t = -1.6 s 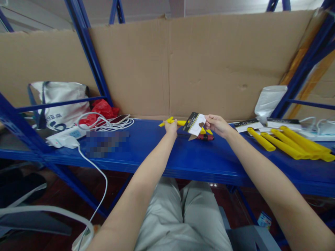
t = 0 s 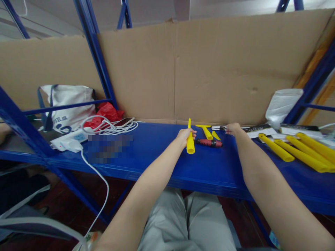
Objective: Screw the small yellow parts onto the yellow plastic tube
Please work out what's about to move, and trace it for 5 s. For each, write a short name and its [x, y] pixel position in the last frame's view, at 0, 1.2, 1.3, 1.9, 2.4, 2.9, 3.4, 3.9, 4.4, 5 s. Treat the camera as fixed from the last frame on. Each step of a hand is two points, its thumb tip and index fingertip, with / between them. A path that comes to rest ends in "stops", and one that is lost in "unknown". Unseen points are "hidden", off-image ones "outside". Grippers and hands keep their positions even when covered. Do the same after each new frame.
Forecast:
yellow T-shaped plastic tube handle: [190, 139] [189, 139] [188, 140] [185, 142] [184, 141] stops
red and black screwdriver: [208, 143] [208, 143] [208, 143] [205, 142] [211, 131] [217, 124] stops

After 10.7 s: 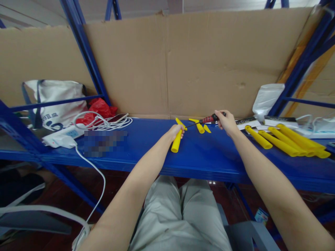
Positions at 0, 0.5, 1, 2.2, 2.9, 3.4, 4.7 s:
red and black screwdriver: [208, 119] [208, 118] [208, 121] [207, 122] [197, 136] stops
left hand: [184, 130]/[184, 128] [184, 130]/[185, 128] [184, 130]/[184, 128] [185, 128]/[185, 126] [193, 131]/[194, 130] [194, 132]/[196, 131] [189, 127]/[189, 124]
right hand: [213, 108]/[216, 113] [212, 111]/[215, 113] [213, 108]/[214, 115] [210, 113]/[214, 115] [198, 128]/[199, 127] [200, 128]/[199, 129] [219, 127]/[217, 126]

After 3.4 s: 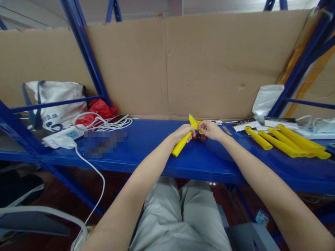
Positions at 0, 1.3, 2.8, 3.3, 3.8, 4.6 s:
yellow T-shaped plastic tube handle: [184, 140] [182, 139] [207, 132] [215, 133] [201, 126] [178, 137]
left hand: [194, 133]/[196, 132] [189, 127]/[189, 125] [213, 123]/[216, 122] [220, 125]/[222, 123] [207, 122]/[208, 118] [183, 128]/[178, 121]
right hand: [200, 129]/[199, 130] [219, 128]/[217, 127] [228, 122]/[226, 123] [227, 123]/[225, 123] [222, 129]/[217, 131] [219, 130]/[215, 128]

